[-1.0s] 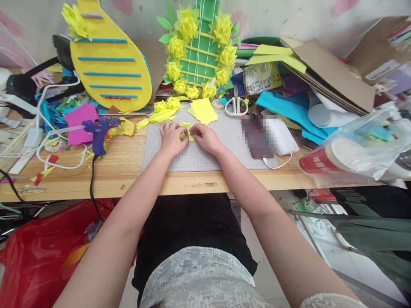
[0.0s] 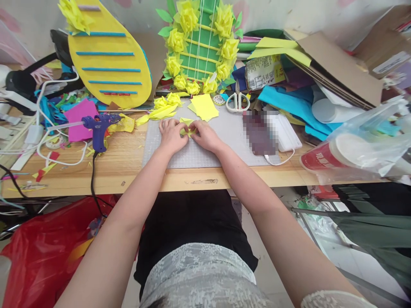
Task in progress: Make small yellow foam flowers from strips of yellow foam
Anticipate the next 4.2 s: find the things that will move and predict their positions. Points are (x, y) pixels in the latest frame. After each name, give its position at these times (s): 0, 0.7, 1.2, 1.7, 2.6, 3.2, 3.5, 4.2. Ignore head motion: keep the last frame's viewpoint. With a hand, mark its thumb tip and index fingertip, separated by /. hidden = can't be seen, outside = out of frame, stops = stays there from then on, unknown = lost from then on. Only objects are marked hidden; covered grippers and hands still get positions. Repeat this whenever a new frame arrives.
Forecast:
left hand: (186, 135)/(188, 133) (172, 134)/(182, 121) (173, 132)/(180, 118) (173, 133)/(180, 120) (177, 132)/(182, 124) (178, 130)/(180, 121) (178, 130)/(180, 122) (183, 130)/(184, 131)
right hand: (193, 136)/(188, 132) (188, 138)/(187, 132) (191, 131)/(188, 133) (190, 129)/(184, 129) (194, 132)/(190, 127) (193, 129)/(191, 123) (193, 129)/(191, 126) (191, 129)/(188, 129)

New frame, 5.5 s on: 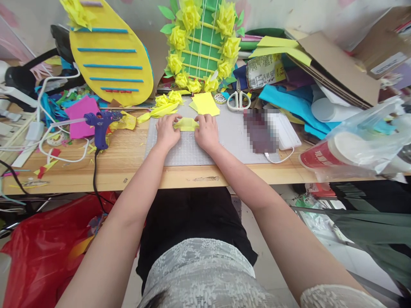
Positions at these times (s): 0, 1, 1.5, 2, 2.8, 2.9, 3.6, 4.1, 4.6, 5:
yellow foam piece: (187, 125) (188, 134) (186, 117) (183, 123) (186, 126) stops
left hand: (175, 129)/(182, 119) (186, 132)/(188, 122) (178, 115)/(172, 105) (174, 124)/(170, 115) (178, 134)/(179, 122) (180, 132)/(177, 121) (180, 129)/(176, 117) (180, 129)/(176, 118) (183, 128)/(186, 129) (180, 130)/(184, 129)
right hand: (200, 128)/(195, 121) (207, 127)/(202, 120) (196, 123)/(196, 118) (195, 123)/(190, 125) (195, 129)/(190, 129) (195, 129)/(190, 126) (194, 127)/(191, 122) (193, 126)/(191, 125) (192, 125)/(190, 126) (195, 126)/(191, 125)

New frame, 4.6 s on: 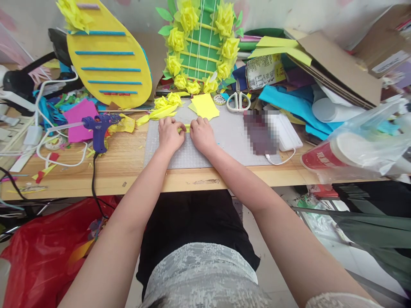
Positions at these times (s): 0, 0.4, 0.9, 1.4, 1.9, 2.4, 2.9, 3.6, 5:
left hand: (182, 130)/(185, 131) (180, 132)/(184, 131) (175, 133)/(183, 131) (184, 126)/(182, 120) (185, 130)/(184, 127) (183, 130)/(184, 128) (180, 133)/(183, 133) (191, 134)/(187, 131) (199, 130)/(194, 133)
right hand: (192, 127)/(190, 128) (195, 128)/(191, 127) (198, 128)/(194, 125) (197, 128)/(192, 129) (193, 128)/(191, 122) (195, 130)/(190, 128) (193, 132)/(191, 132) (198, 123)/(201, 115) (187, 125)/(195, 114)

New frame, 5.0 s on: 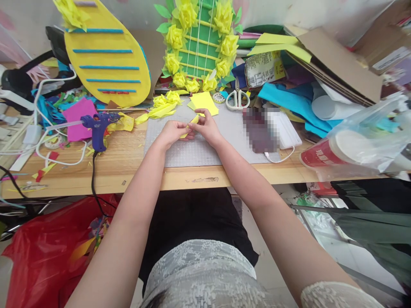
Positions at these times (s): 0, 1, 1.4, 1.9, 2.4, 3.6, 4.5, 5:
yellow foam piece: (192, 123) (191, 125) (188, 129) (192, 125) (193, 123) (171, 114) (165, 114) (165, 114)
yellow foam piece: hidden hidden hidden (203, 103) (203, 103) (203, 104) (193, 127) (192, 127)
left hand: (198, 128)/(193, 132) (198, 130)/(192, 133) (194, 124)/(194, 128) (194, 121)/(189, 130) (192, 125)/(187, 133) (163, 121)/(160, 115) (181, 133)/(185, 113) (184, 130)/(183, 120)
right hand: (186, 124)/(194, 113) (193, 110)/(199, 107) (188, 118)/(198, 112) (193, 115)/(204, 109) (196, 113)/(207, 106) (206, 117)/(208, 105) (211, 131)/(202, 121) (205, 128)/(205, 117)

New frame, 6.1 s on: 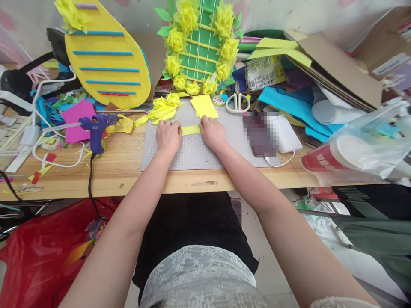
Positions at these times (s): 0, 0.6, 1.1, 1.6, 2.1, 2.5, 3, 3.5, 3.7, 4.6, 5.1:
yellow foam piece: (191, 130) (189, 130) (185, 130) (184, 130) (186, 133) (188, 130) (189, 118) (187, 123) stops
left hand: (180, 130)/(181, 131) (189, 134)/(181, 130) (188, 133)/(180, 129) (177, 133)/(177, 124) (181, 129)/(183, 126) (186, 132)/(187, 126) (180, 128)/(182, 123) (180, 133)/(180, 120) (182, 135)/(184, 127) (182, 135)/(184, 134) (181, 135)/(184, 133)
right hand: (201, 124)/(201, 124) (201, 129)/(202, 124) (194, 130)/(187, 127) (193, 130)/(186, 126) (193, 130)/(186, 130) (193, 128)/(186, 128) (192, 128)/(184, 129) (191, 135)/(187, 135) (190, 135)/(188, 136) (192, 132)/(190, 128) (193, 131)/(190, 129)

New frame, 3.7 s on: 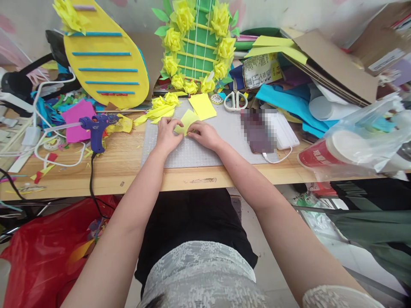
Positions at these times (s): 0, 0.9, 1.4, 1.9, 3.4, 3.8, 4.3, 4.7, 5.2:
right hand: (189, 134)/(186, 134) (191, 130)/(189, 127) (191, 129)/(189, 128) (190, 129)/(189, 129) (194, 129)/(189, 127) (197, 130)/(192, 123) (198, 128)/(193, 120) (192, 131)/(182, 119) (191, 138)/(187, 129)

